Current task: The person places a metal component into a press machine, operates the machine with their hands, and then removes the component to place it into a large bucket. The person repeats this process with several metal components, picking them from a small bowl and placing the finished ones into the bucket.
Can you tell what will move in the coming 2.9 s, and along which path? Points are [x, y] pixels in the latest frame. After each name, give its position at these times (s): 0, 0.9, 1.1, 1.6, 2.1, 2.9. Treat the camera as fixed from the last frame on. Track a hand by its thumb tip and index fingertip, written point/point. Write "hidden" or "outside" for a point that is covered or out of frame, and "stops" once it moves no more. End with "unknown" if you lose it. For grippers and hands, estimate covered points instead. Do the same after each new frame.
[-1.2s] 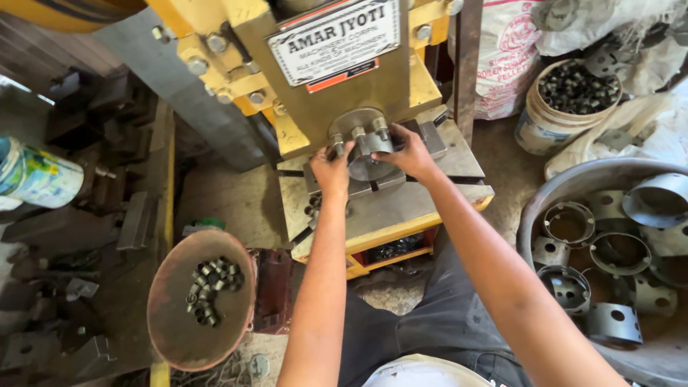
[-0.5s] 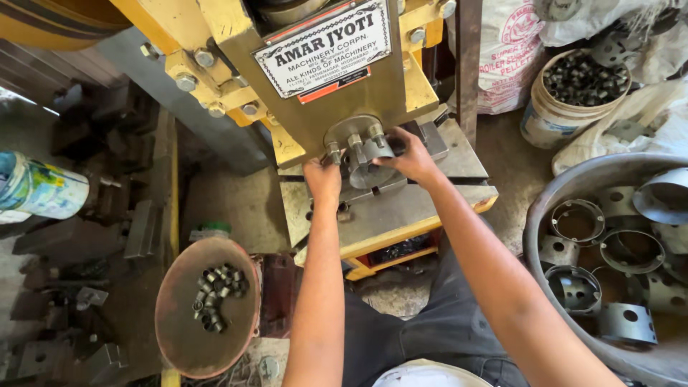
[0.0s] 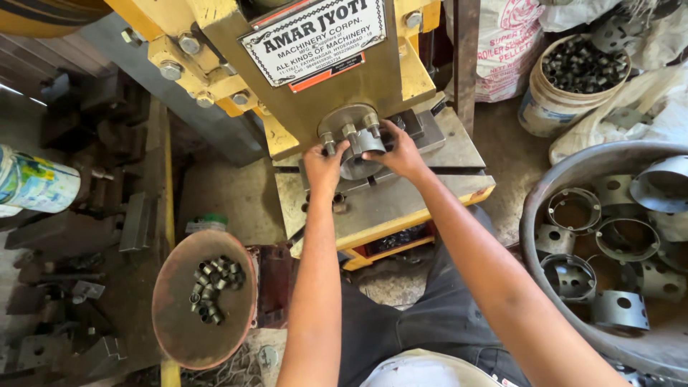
left hand: [347, 143]/[340, 146] [349, 135]/[338, 131] [348, 137]/[339, 139] [351, 155]/[337, 139] [350, 158]/[338, 138] [351, 168]/[320, 139]

